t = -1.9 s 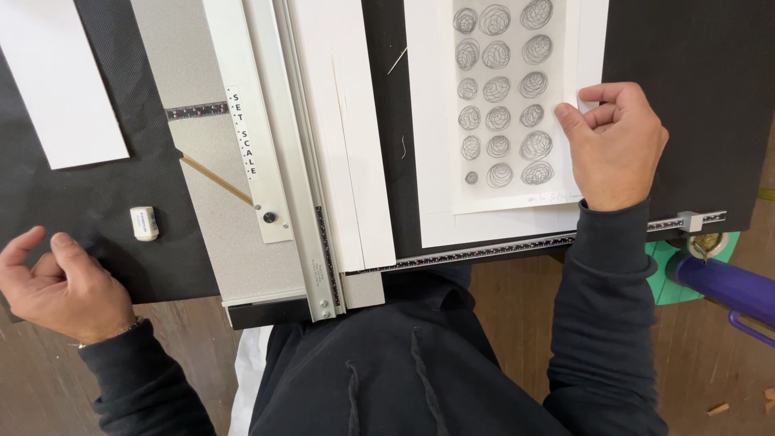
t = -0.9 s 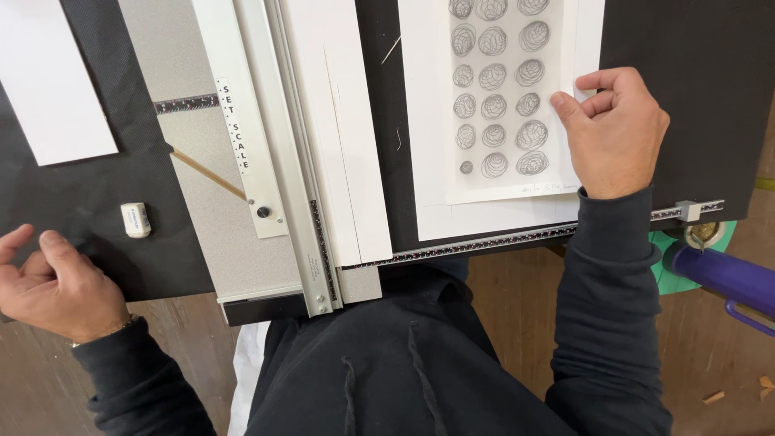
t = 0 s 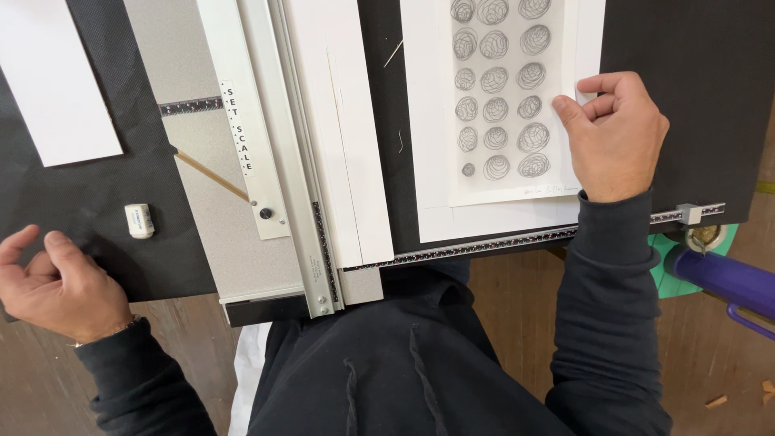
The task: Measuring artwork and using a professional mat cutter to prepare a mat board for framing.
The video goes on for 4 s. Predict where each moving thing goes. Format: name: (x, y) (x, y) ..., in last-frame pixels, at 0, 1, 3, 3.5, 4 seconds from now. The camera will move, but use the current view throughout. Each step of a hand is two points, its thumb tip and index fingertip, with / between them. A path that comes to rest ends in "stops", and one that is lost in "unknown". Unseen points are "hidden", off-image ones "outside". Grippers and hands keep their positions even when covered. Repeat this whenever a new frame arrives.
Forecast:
spiral artwork print: (506, 94) (611, 73) outside outside (580, 89)
left hand: (48, 239)/(35, 230) (36, 243)/(19, 233) (269, 229)/(261, 217) (271, 233)/(265, 220) (265, 232)/(257, 216)
right hand: (562, 104)/(586, 91) (688, 92)/(694, 80) outside unknown

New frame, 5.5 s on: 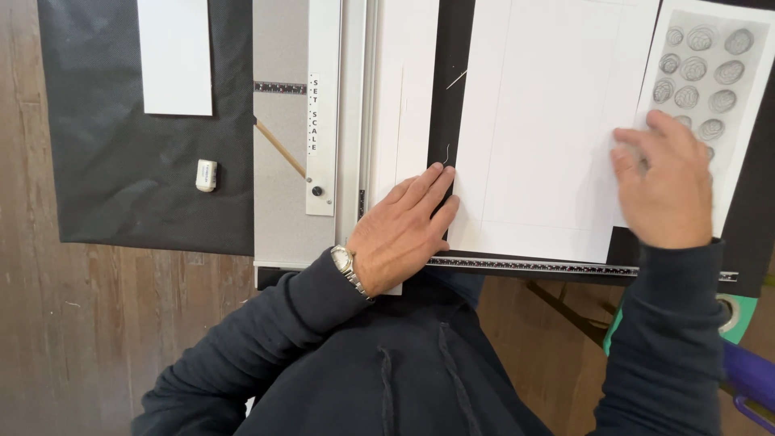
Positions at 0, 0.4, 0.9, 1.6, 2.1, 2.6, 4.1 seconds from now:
large white mat board with pencil lines: (551, 121) (552, 124) (567, 119) (548, 107) (479, 118) (459, 146) (460, 155)
left hand: (445, 246)/(449, 195) (443, 249)/(452, 193) (443, 250)/(451, 197) (350, 241)/(329, 207) (345, 240)/(333, 213) (341, 237)/(332, 199) (340, 235)/(334, 198)
right hand: (625, 153)/(635, 136) (634, 158)/(642, 154) (649, 135)/(643, 138) (630, 123)/(616, 120) (533, 117)/(533, 98) (512, 124)/(535, 84) (518, 136)/(539, 90)

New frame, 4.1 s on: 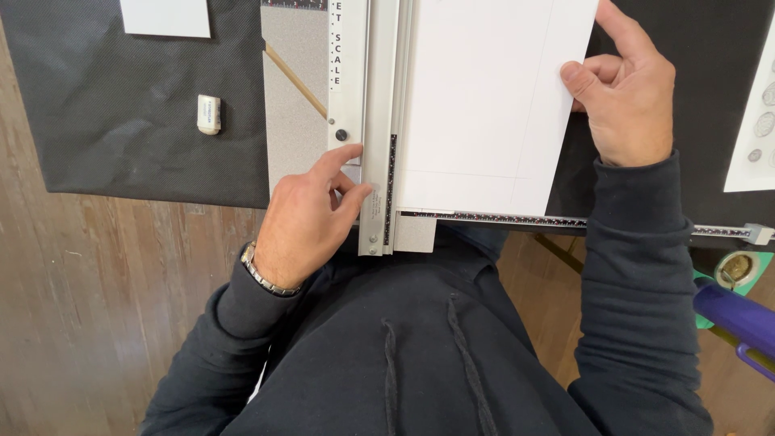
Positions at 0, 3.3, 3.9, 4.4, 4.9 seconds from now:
large white mat board with pencil lines: (490, 97) (523, 54) stops
silver and black Logan cutting head: hidden hidden outside (460, 108) (453, 141)
left hand: (365, 190)/(356, 147) (315, 165)/(291, 152) (322, 167)/(298, 155) (330, 167)/(312, 150) (430, 235)/(447, 107)

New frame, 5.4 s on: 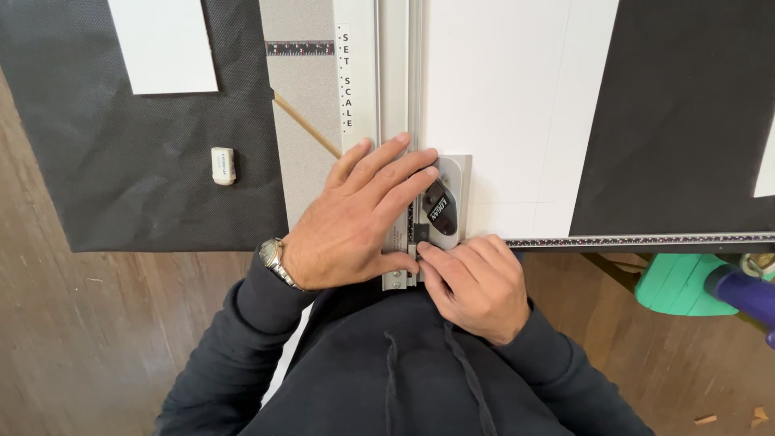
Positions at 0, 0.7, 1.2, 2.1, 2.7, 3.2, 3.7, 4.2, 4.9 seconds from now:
silver and black Logan cutting head: (443, 203) (444, 205) (445, 205) (445, 205) (443, 208) (442, 207) (439, 209) (420, 211) (416, 198)
small metal rail stop with black screw: (415, 252) (415, 253) (416, 253) (417, 254) (414, 257) (414, 256) (411, 258) (391, 262) (391, 262)
left hand: (416, 279)/(433, 167) (411, 283)/(434, 172) (413, 280)/(430, 168) (413, 278)/(428, 171) (413, 280)/(423, 181) (412, 280)/(420, 184) (406, 281)/(419, 179) outside (386, 77)/(406, 38)
right hand: (427, 257)/(426, 245) (429, 256)/(429, 249) (432, 262)/(427, 248) (435, 260)/(429, 247) (433, 261)/(427, 248) (439, 263)/(426, 250) (428, 266)/(422, 254) (412, 272)/(429, 230) (409, 252)/(416, 217)

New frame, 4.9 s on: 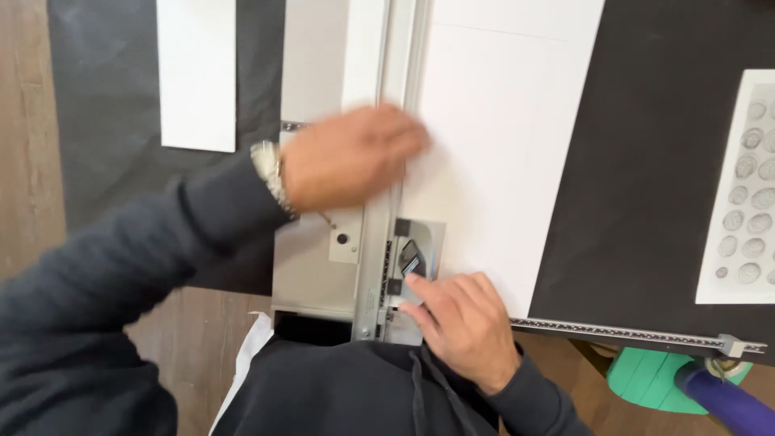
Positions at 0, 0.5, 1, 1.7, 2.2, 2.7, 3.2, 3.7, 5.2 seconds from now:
silver and black Logan cutting head: (415, 260) (430, 129) (463, 37) (466, 16) (467, 15) (466, 15) (466, 14) (465, 12) (478, 51)
small metal rail stop with black screw: hidden (419, 68) outside outside outside outside outside outside hidden
left hand: (403, 154)/(424, 127) (411, 95)/(426, 62) (437, 3)/outside outside outside outside outside outside (420, 41)/(394, 13)
right hand: (403, 308)/(413, 277) (421, 182)/(431, 139) outside outside outside outside outside outside (499, 8)/(514, 13)

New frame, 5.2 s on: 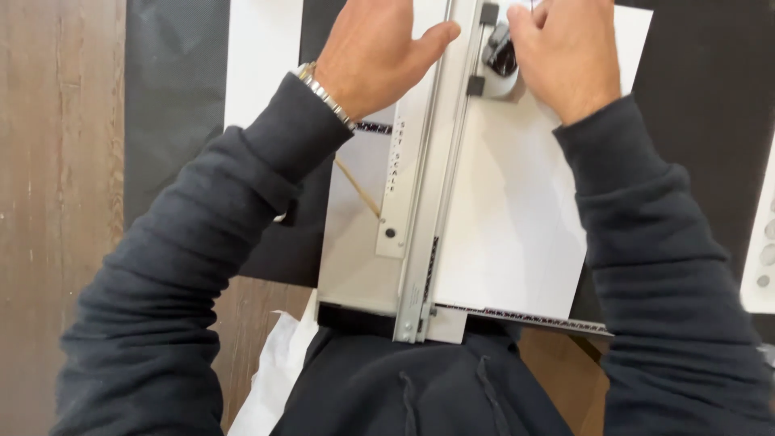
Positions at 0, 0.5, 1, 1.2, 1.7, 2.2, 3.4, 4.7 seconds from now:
silver and black Logan cutting head: (499, 53) (469, 275) (463, 276) (465, 275) (467, 277) (467, 277) (459, 270) (461, 267)
left hand: (444, 45)/(420, 20) (431, 202)/(426, 148) (433, 208)/(437, 156) (433, 211)/(434, 154) (435, 211)/(433, 152) (433, 203)/(428, 137) (429, 173)/(437, 69) (430, 172)/(438, 71)
right hand: (519, 16)/(532, 20) (480, 244)/(491, 225) (469, 285)/(490, 221) (465, 290)/(491, 223) (599, 211)/(625, 186) (562, 227)/(593, 188) (456, 287)/(480, 228) (454, 283)/(490, 230)

